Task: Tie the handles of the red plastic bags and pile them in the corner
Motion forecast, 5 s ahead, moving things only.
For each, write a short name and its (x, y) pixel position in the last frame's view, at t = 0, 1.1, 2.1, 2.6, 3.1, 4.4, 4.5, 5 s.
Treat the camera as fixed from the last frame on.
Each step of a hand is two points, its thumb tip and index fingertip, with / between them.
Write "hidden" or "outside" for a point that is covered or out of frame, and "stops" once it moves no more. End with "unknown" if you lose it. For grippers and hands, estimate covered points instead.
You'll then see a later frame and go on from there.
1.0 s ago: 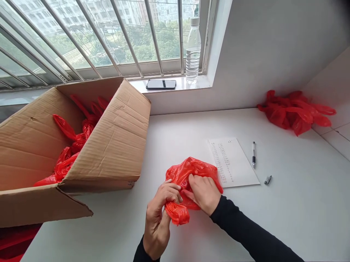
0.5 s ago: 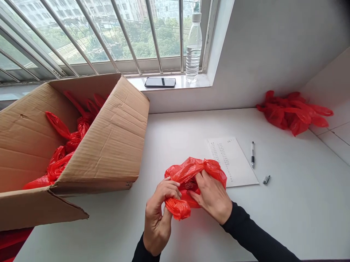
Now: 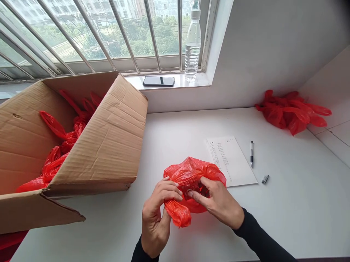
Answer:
red plastic bag: (190, 186) (198, 184) (208, 195) (204, 203) (202, 201) (199, 205) stops
left hand: (172, 202)/(183, 204) (166, 199)/(176, 206) unknown
right hand: (190, 192)/(203, 197) (217, 173)/(219, 160) (221, 213)/(215, 218) (216, 226)/(211, 213) (212, 214)/(205, 210) (201, 193)/(201, 193) (203, 191)/(204, 191) (206, 187)/(208, 188)

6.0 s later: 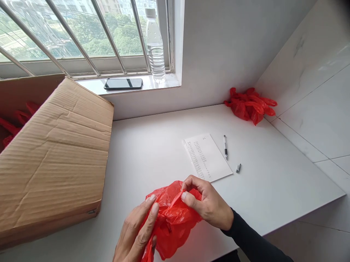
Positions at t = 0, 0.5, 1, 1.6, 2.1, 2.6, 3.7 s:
red plastic bag: (173, 218) (173, 217) (174, 209) (175, 204) (171, 197) (172, 193) (176, 211)
left hand: (146, 235)/(157, 210) (147, 234)/(157, 210) (139, 234)/(145, 210) (167, 215)/(172, 195) (171, 203)/(175, 186) (172, 200)/(177, 183) (141, 220)/(148, 199)
right hand: (182, 196)/(185, 197) (183, 195)/(185, 196) (198, 178)/(199, 181) (189, 193)/(182, 183) (183, 196)/(178, 176) (183, 196)/(178, 175) (204, 188)/(199, 193)

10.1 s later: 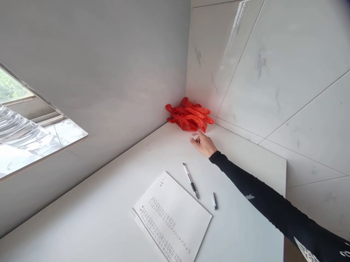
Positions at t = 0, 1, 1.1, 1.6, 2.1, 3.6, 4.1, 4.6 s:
red plastic bag: (191, 120) outside outside hidden outside outside outside outside
right hand: (190, 140)/(192, 137) outside outside unknown

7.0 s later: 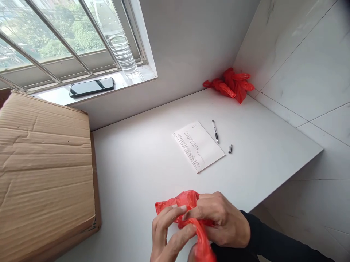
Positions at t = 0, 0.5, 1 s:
red plastic bag: (183, 207) (186, 208) (192, 208)
left hand: (190, 235)/(197, 230) (193, 223)/(189, 204) (181, 207)/(182, 199)
right hand: (191, 233)/(182, 231) (192, 226)/(189, 232) (197, 194)/(193, 177)

